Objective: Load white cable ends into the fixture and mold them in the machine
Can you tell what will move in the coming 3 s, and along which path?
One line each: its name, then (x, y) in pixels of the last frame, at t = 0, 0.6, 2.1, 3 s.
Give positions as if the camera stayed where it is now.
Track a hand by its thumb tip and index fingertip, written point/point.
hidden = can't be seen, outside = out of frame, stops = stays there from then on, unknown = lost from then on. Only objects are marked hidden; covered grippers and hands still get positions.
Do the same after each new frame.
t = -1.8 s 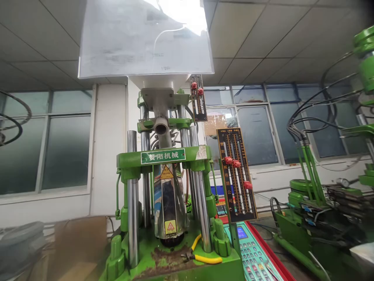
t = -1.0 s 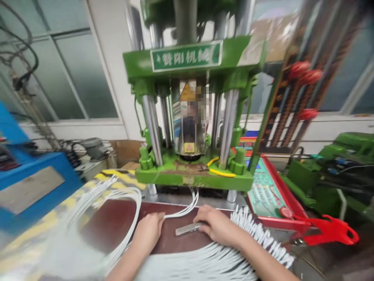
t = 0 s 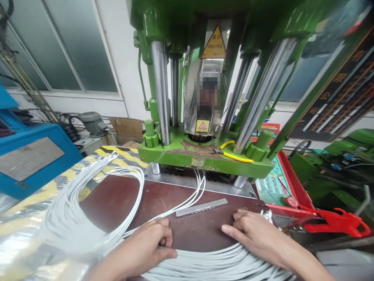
bunch of four white cables: hidden (187, 223) (245, 238) (238, 236)
left hand: (177, 255)/(167, 252) (168, 217)/(165, 228) (243, 230)/(252, 243) (244, 234)/(244, 242)
right hand: (226, 225)/(240, 239) (214, 250)/(219, 237) (229, 187)/(208, 215) (230, 195)/(211, 218)

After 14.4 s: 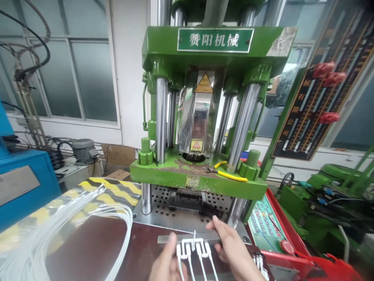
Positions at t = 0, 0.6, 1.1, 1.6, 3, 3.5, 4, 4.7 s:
gray metal fixture bar: (187, 239) (185, 251) (186, 255) (184, 255) (215, 270) (192, 239) (195, 236) (191, 237)
bunch of four white cables: (197, 265) outside outside outside outside outside (107, 250) (136, 247)
white plastic molding runner: (193, 242) (192, 257) (196, 260) (192, 266) hidden hidden hidden hidden
right hand: (212, 216)/(206, 228) outside/(194, 247) (215, 268)/(199, 242) (196, 279)/(185, 243) (227, 277)/outside (199, 241)/(200, 248) (201, 241)/(201, 237) (199, 240)/(200, 235)

